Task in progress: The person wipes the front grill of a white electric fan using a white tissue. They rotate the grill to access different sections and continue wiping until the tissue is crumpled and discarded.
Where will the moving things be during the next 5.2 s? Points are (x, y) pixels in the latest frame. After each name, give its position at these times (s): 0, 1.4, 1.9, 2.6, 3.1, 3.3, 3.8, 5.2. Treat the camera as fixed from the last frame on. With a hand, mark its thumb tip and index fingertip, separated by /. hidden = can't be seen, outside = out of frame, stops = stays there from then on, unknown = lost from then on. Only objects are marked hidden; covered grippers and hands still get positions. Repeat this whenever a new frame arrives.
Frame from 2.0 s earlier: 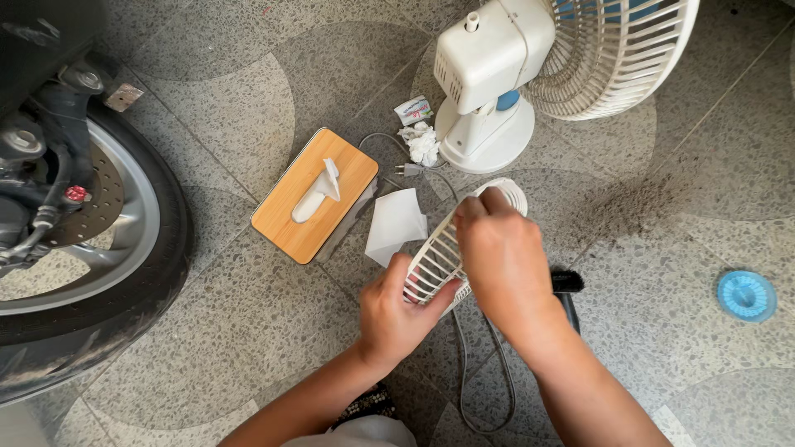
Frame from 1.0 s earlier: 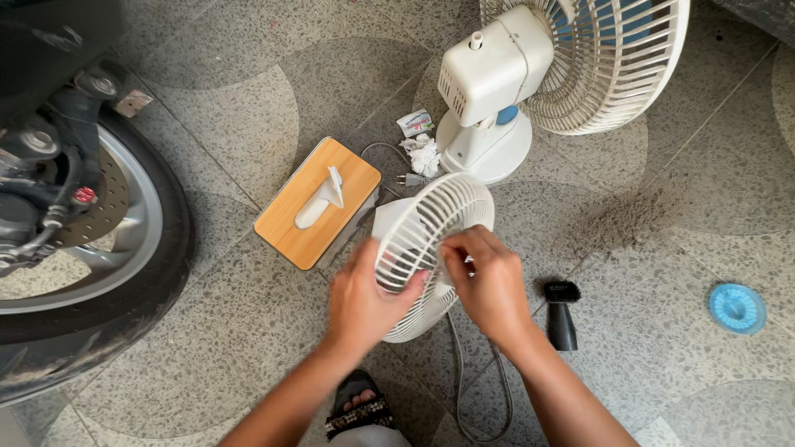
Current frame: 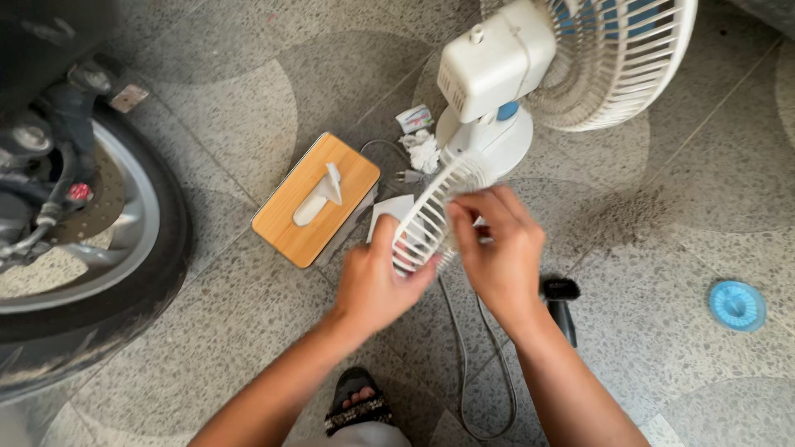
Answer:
white round fan grill: (440, 221) (464, 241) (464, 241) (463, 250) (461, 242) (460, 239) (446, 259) (435, 245)
white wiping tissue: (460, 206) hidden hidden (497, 195) (521, 176) (513, 186) (483, 220) (456, 163)
left hand: (436, 254)/(402, 229) (470, 236)/(447, 211) (471, 243)/(445, 221) (472, 247)/(444, 227) (468, 234)/(441, 215) (464, 239)/(436, 223) (464, 256)/(459, 231) (451, 246)/(446, 212)
right hand: (460, 208)/(462, 202) (487, 189)/(481, 184) (481, 198)/(485, 197) (506, 202)/(495, 181) (506, 175)/(514, 175) (497, 177)/(504, 179) (483, 207)/(478, 201) (448, 208)/(443, 194)

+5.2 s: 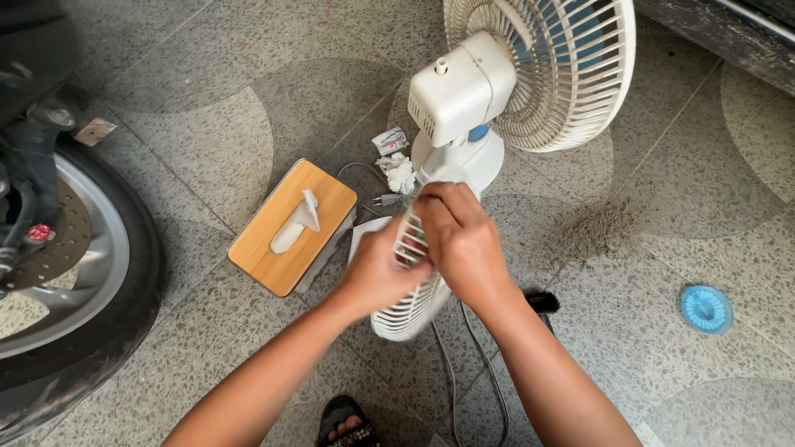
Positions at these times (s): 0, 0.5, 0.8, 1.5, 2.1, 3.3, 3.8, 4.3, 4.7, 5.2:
white round fan grill: (417, 258) (438, 250) (436, 253) (437, 254) (438, 264) (436, 272) (424, 257) (433, 257) (407, 244) (411, 263)
white wiping tissue: (435, 178) hidden hidden hidden (454, 228) (474, 194) (475, 190) stops
left hand: (433, 259)/(427, 225) (450, 263)/(442, 229) (447, 261)/(439, 226) (443, 270)/(438, 231) (415, 288)/(407, 241) (417, 296)/(400, 262) (435, 259)/(415, 232) (440, 268)/(424, 231) (401, 241)/(386, 219) (418, 262)/(405, 232)
right hand: (428, 222)/(423, 208) (479, 240)/(454, 216) (456, 236)/(439, 210) (462, 214)/(457, 198) (453, 229)/(451, 223) (481, 188)/(481, 188) (434, 211)/(436, 206) (421, 217)/(416, 206) (466, 180)/(466, 177) (427, 184)/(431, 180)

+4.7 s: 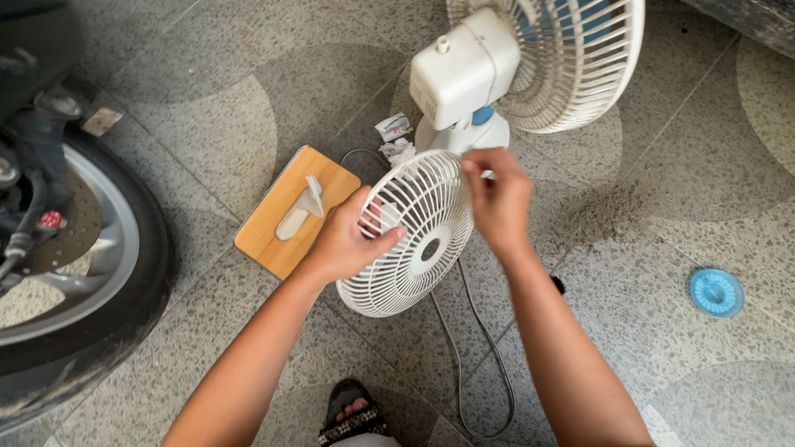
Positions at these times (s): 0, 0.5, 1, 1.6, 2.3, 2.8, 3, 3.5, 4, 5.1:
white round fan grill: (407, 235) (412, 253) (412, 241) (429, 261) (441, 260) (434, 264) (432, 268) (434, 264) (437, 255) (431, 256)
white wiping tissue: (475, 171) (475, 175) (475, 178) (470, 195) (484, 233) (486, 224) (437, 195) (455, 197) (469, 228) hidden
left hand: (402, 232)/(387, 211) (419, 253)/(405, 223) (398, 259)/(390, 231) (439, 274)/(428, 244) (442, 282)/(431, 254) (437, 278)/(427, 248) (442, 282)/(434, 247) (441, 280)/(428, 254) (437, 274)/(425, 247) (433, 276)/(418, 232)
right hand: (466, 170)/(465, 167) (426, 174)/(430, 170) (475, 185)/(476, 184) (479, 201)/(469, 183) (489, 227)/(489, 212) (473, 211)/(469, 201) (451, 207)/(441, 198) (462, 201)/(460, 194) (471, 232)/(467, 224) (418, 235)/(410, 228)

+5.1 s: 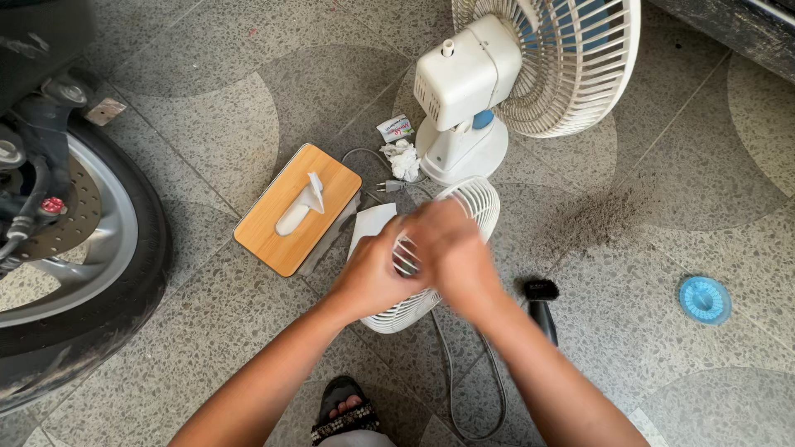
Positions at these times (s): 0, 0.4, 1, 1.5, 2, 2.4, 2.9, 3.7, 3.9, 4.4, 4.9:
white round fan grill: (431, 255) (432, 243) (433, 245) (419, 261) (407, 268) (405, 274) (407, 274) (406, 270) (410, 269) (400, 267) (400, 271)
white wiping tissue: hidden hidden (483, 172) (380, 248) (417, 201) (446, 197) (399, 221) (384, 252) (401, 229) (432, 193) (445, 205)
left hand: (432, 274)/(419, 230) (423, 271)/(420, 245) (403, 280)/(406, 252) (397, 284)/(397, 244) (405, 285)/(404, 251) (412, 264)/(407, 248) (410, 271)/(403, 241) (401, 278)/(394, 248) (401, 277)/(395, 248) (398, 269)/(394, 242) (402, 272)/(395, 248)
right hand: (419, 233)/(411, 226) (417, 250)/(407, 234) (483, 177)/(476, 175) (401, 253)/(393, 239) (433, 215)/(437, 210) (455, 200)/(452, 189) (421, 258)/(406, 241) (419, 287)/(391, 264) (421, 247)/(407, 226) (440, 214)/(440, 206) (448, 221)/(449, 207)

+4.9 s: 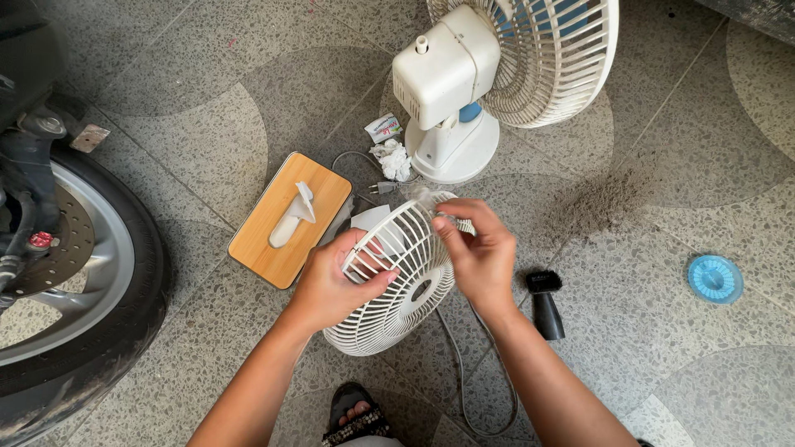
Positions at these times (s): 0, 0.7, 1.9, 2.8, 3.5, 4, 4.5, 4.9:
white round fan grill: (393, 276) (401, 279) (393, 272) (388, 277) (384, 239) (373, 229) (336, 204) (401, 240)
white wiping tissue: (432, 205) (447, 202) (435, 204) (412, 196) (495, 171) (388, 259) (412, 230) (489, 233)
left hand: (395, 276)/(386, 253) (411, 289)/(404, 260) (399, 274)/(394, 243) (366, 284)/(362, 252) (301, 237)/(317, 231) (299, 245)/(304, 228) (307, 263)/(301, 226) (417, 318)/(417, 318)
right hand: (437, 221)/(437, 206) (459, 209)/(460, 203) (432, 218)/(429, 201) (436, 213)/(422, 200) (499, 180)/(493, 176) (397, 276)/(389, 267) (434, 230)/(429, 223) (488, 210)/(473, 209)

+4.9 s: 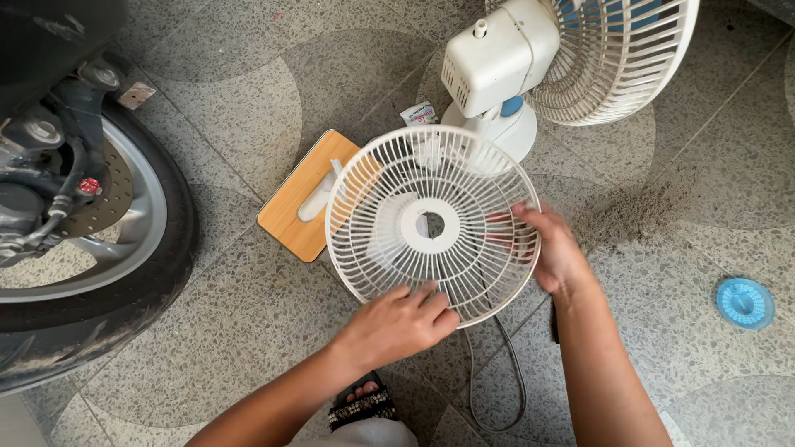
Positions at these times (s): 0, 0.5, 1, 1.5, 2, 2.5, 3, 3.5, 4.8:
white round fan grill: (432, 226) (439, 230) (433, 232) (434, 223) (448, 228) (451, 233) (463, 238) (469, 240) (447, 231)
white wiping tissue: (522, 230) (539, 229) (449, 243) (418, 240) (405, 246) (403, 236) (405, 227) (405, 228) (495, 205)
left hand: (441, 305)/(441, 305) (341, 250)/(375, 224) (343, 241)/(373, 218) (348, 244)/(374, 206) (372, 270)/(387, 214) (376, 259)/(388, 210) (367, 255)/(393, 219) (378, 265)/(401, 216) (361, 273)/(384, 218)
right hand: (524, 206)/(508, 204) (579, 196)/(528, 204) (465, 228)/(461, 207) (430, 243)/(425, 238) (415, 236)/(410, 231) (417, 267)/(404, 257) (418, 229)/(411, 222) (438, 218)/(423, 207) (491, 197)/(484, 189)

